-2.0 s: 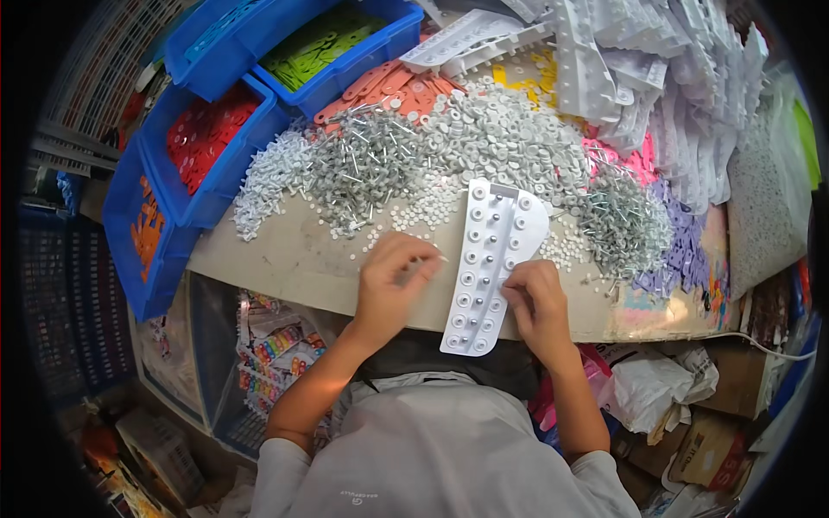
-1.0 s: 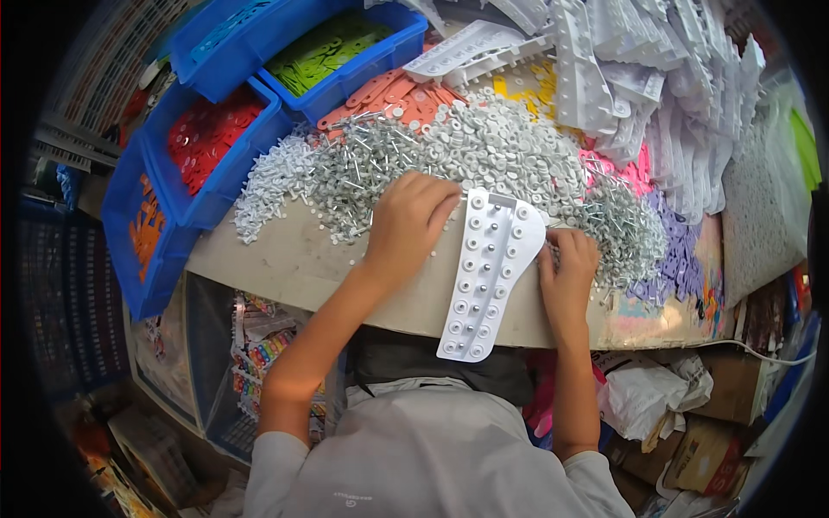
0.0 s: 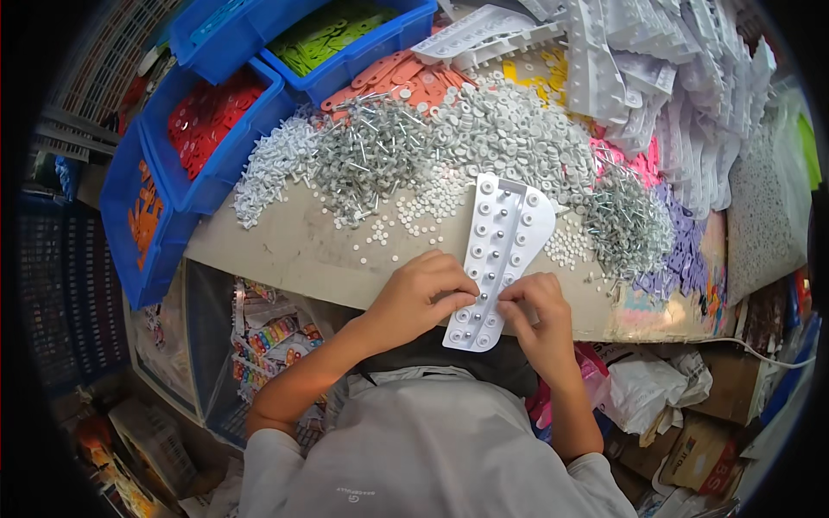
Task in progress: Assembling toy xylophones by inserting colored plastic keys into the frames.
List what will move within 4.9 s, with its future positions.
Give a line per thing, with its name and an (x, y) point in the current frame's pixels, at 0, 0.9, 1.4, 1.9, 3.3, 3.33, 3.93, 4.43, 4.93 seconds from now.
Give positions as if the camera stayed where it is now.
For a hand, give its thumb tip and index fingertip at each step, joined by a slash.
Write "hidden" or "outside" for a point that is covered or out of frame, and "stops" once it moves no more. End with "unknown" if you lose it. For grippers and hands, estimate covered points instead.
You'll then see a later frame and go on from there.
left hand: (468, 302)/(470, 294) (472, 304)/(468, 294) (471, 304)/(473, 292) (463, 304)/(473, 295) (470, 173)/(471, 166) (470, 173)/(471, 167) (447, 173)/(449, 165) (463, 327)/(464, 318) (469, 319)/(461, 312)
right hand: (507, 307)/(510, 301) (502, 301)/(514, 282) (502, 302)/(511, 289) (500, 304)/(503, 297) (575, 239)/(577, 230) (575, 233)/(577, 224) (561, 216)/(565, 209) (512, 323)/(515, 316) (496, 323)/(500, 318)

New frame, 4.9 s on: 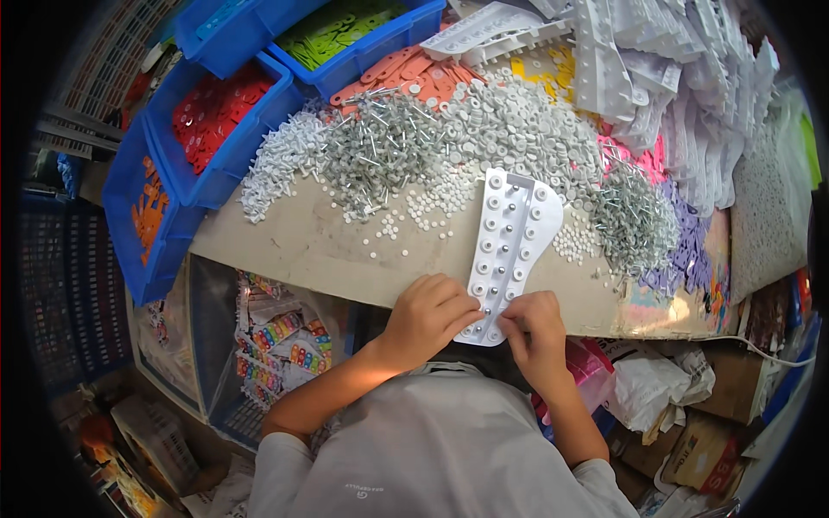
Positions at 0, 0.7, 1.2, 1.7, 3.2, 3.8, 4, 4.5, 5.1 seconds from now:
red xylophone key: hidden hidden hidden hidden hidden hidden hidden (328, 158) (585, 232)
orange xylophone key: hidden hidden hidden hidden hidden hidden hidden (164, 195) (246, 204)
left hand: (478, 314)/(471, 306) (456, 162)/(456, 153) (461, 228)/(461, 214) (451, 309)/(453, 300) (428, 253)/(424, 233) (171, 211)/(168, 200) (171, 181)/(170, 172) (178, 192)/(172, 196) (270, 218)/(268, 209)
right hand: (506, 318)/(510, 312) (541, 294)/(546, 292) (564, 229)/(569, 222) (568, 245)/(573, 238) (251, 149)/(246, 143) (234, 128)/(237, 123) (230, 110)/(239, 110) (334, 148)/(344, 153) (592, 220)/(589, 212)

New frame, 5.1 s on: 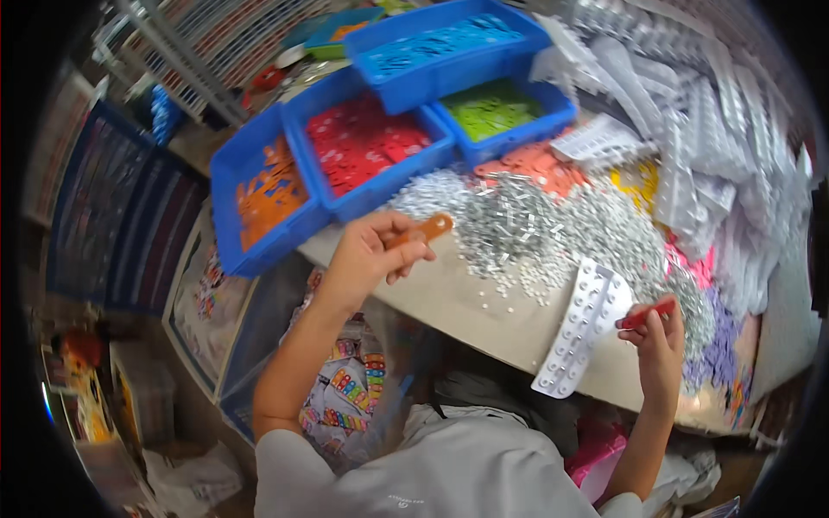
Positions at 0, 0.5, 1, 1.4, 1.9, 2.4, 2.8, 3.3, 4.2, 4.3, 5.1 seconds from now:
red xylophone key: (645, 315) (592, 287) (587, 291) (589, 292) (584, 288) (594, 291) stops
orange xylophone key: (422, 232) (528, 282) (589, 265) (601, 279) (595, 275) stops
blue xylophone key: hidden hidden hidden hidden hidden hidden (402, 54) (388, 41) (590, 305) stops
green xylophone key: hidden hidden hidden hidden hidden hidden hidden (581, 165) (582, 323) stops
left hand: (422, 250)/(420, 242) (532, 276)/(531, 273) (585, 266)/(580, 264) (597, 278)/(595, 264) (415, 42)/(407, 32) (409, 81)/(408, 79) (406, 48)/(402, 51) (376, 30)/(382, 23) (566, 296)/(563, 294) (569, 299)/(564, 296) (574, 256)/(578, 243)
right hand: (652, 306)/(650, 300) (605, 292)/(611, 291) (590, 291)/(613, 267) (588, 291)/(623, 261) (590, 282)/(602, 263) (501, 121)/(502, 115) (497, 116)/(497, 112) (569, 171)/(577, 155) (578, 326)/(596, 311) (580, 324)/(608, 304) (580, 324)/(602, 318)

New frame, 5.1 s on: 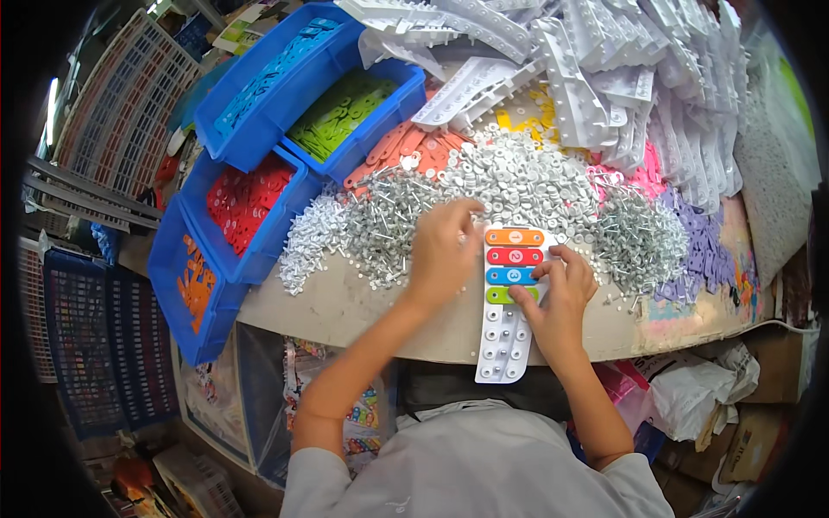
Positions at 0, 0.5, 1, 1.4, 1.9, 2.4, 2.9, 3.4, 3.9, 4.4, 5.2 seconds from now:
salmon xylophone key: hidden hidden (425, 179) (457, 284) (497, 308) (515, 317) (512, 315) (511, 303) stops
yellow xylophone key: hidden hidden hidden (516, 116) (567, 302) (547, 337) (518, 339) (504, 339) (504, 334) (510, 319) (510, 319)
left hand: (477, 227)/(475, 212) (412, 144)/(400, 141) (434, 179)/(436, 189) (459, 285)/(463, 282) (482, 304)/(481, 300) (502, 314)/(497, 311) (500, 310)/(502, 303) (481, 316)/(471, 283) (481, 332)/(475, 294) (497, 388)/(486, 335) (507, 377)/(493, 332)
right hand: (516, 293)/(538, 279) (521, 154)/(522, 150) (495, 114)/(497, 113) (528, 117)/(525, 116) (578, 304)/(580, 301) (561, 335)/(557, 329) (539, 341)/(532, 332) (524, 339)/(520, 330) (519, 335)/(531, 330) (639, 180)/(638, 176) (619, 181)/(617, 169)

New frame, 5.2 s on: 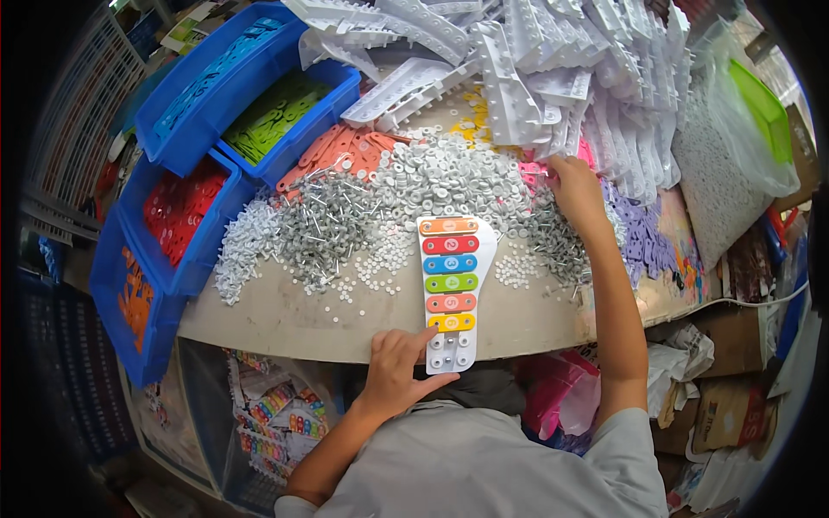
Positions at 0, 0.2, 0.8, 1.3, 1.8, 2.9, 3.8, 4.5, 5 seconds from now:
pink xylophone key: hidden (544, 169) (461, 332) (448, 332) stops
purple xylophone key: hidden hidden hidden hidden (646, 274) (450, 352) stops
left hand: (453, 375)/(435, 330) (454, 366)/(432, 321) (425, 328)/(417, 300) (428, 332)/(417, 298) (417, 339)/(409, 310) (436, 345)/(424, 310) (266, 268)/(264, 263) (324, 283)/(321, 280) (341, 296)/(336, 295)
right hand: (554, 179)/(553, 168) (553, 178)/(553, 170) (485, 329)/(482, 320) (465, 332)/(484, 324) (639, 276)/(642, 283) (457, 349)/(468, 345) (486, 325)/(493, 332) (569, 296)/(570, 293) (592, 276)/(597, 273)

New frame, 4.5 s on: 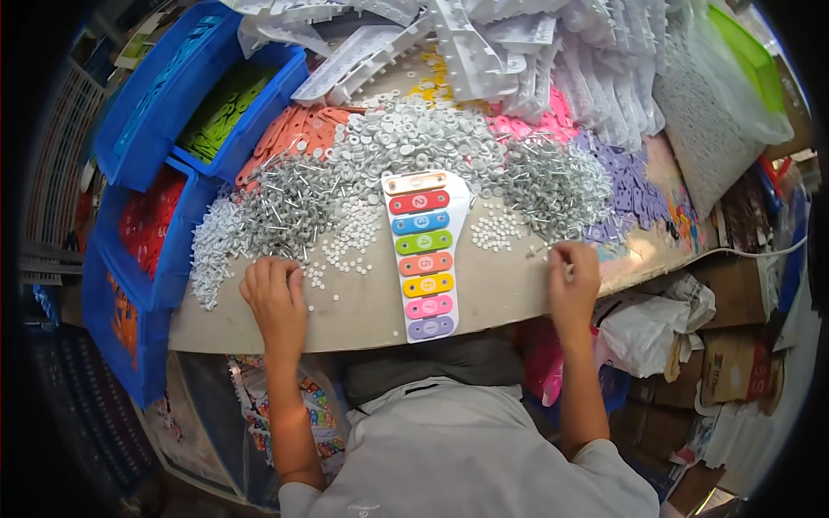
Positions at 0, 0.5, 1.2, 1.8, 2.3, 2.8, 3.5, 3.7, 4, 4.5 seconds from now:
left hand: (296, 272)/(293, 269) (312, 283)/(307, 283) (391, 185)/(394, 186) (397, 174)/(400, 178) (411, 182)/(389, 185) (413, 181)/(396, 190) (240, 259)/(237, 256) (243, 254)/(239, 248) (242, 255)/(240, 253) (254, 266)/(256, 256)
right hand: (556, 255)/(557, 252) (579, 231)/(585, 228) (467, 179)/(471, 174) (452, 171)/(461, 172) (446, 177)/(465, 182) (446, 178)/(466, 182) (595, 228)/(598, 224) (595, 226)/(598, 225) (597, 229)/(598, 229) (593, 237)/(597, 235)

